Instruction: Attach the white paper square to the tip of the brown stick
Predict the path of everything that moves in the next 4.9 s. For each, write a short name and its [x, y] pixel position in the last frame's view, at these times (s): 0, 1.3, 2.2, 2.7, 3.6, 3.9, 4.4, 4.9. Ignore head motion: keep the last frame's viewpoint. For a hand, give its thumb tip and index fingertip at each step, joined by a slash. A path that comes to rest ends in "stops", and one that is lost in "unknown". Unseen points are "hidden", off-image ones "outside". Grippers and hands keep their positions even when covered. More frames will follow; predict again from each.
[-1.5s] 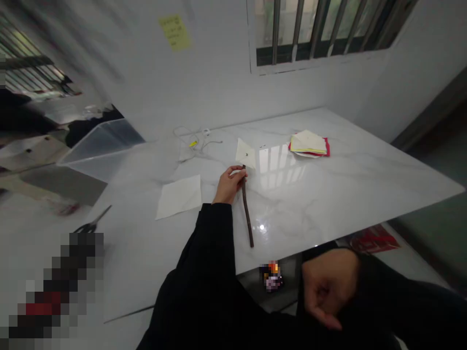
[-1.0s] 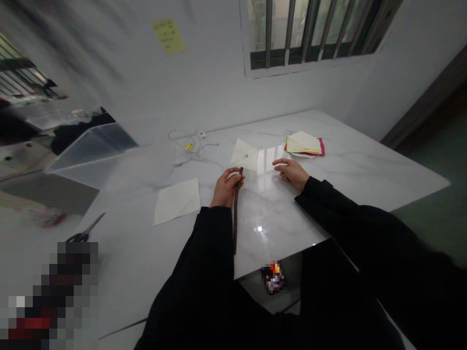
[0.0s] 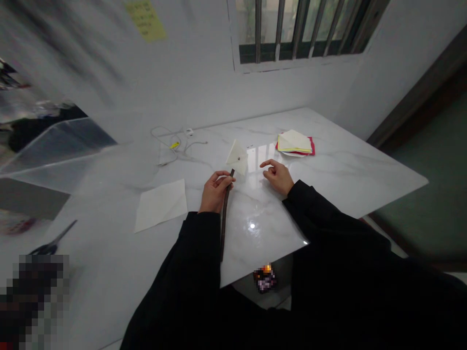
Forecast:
right hand: [266, 174]/[262, 169] [266, 174]/[261, 170] [265, 175]/[260, 169] [265, 176]/[260, 169] [256, 187]/[247, 174] [256, 200]/[252, 201] [255, 190]/[256, 191] [255, 193]/[269, 184]

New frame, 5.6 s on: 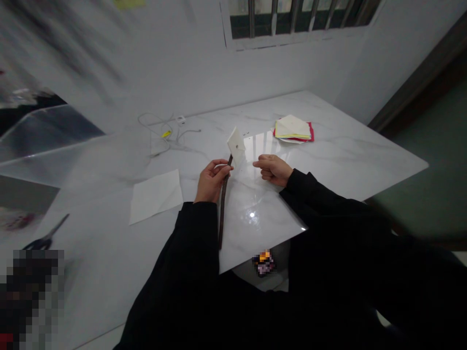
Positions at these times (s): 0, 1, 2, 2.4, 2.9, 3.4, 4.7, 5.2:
right hand: [250, 165]/[270, 163] [252, 172]/[270, 163] [256, 158]/[253, 135] [259, 161]/[259, 166] [259, 158]/[257, 162] [259, 158]/[257, 162] [257, 158]/[249, 150] [253, 170]/[255, 171]

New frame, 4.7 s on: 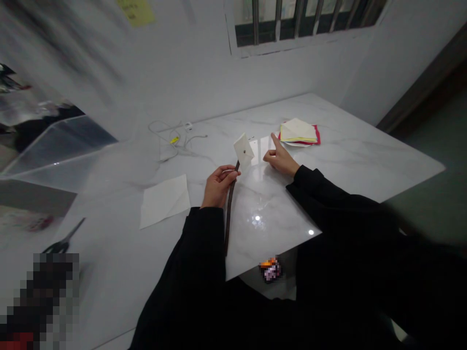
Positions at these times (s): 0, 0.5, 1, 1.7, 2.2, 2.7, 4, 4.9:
right hand: [263, 162]/[255, 154] [259, 174]/[261, 175] [258, 173]/[258, 172] stops

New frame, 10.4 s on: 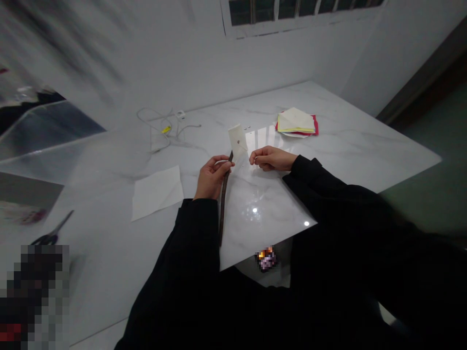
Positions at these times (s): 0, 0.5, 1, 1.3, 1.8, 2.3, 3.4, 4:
right hand: [254, 164]/[252, 164] [256, 158]/[250, 154] [257, 175]/[252, 179] [254, 166]/[250, 168] [255, 158]/[249, 149] [251, 174]/[239, 169] [260, 155]/[251, 150] [260, 155]/[251, 147]

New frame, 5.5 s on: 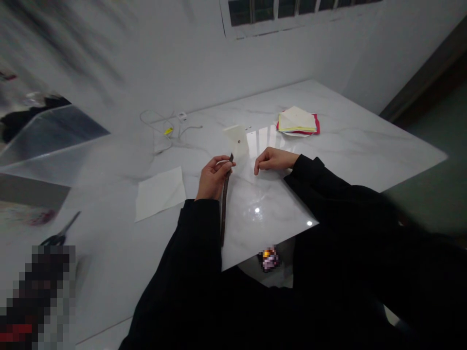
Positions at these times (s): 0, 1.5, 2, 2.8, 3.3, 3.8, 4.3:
right hand: [258, 168]/[255, 174] [251, 165]/[244, 165] [251, 164]/[243, 164] [251, 165]/[244, 164] [251, 165]/[244, 164] [251, 164]/[244, 164] [256, 150]/[250, 144]

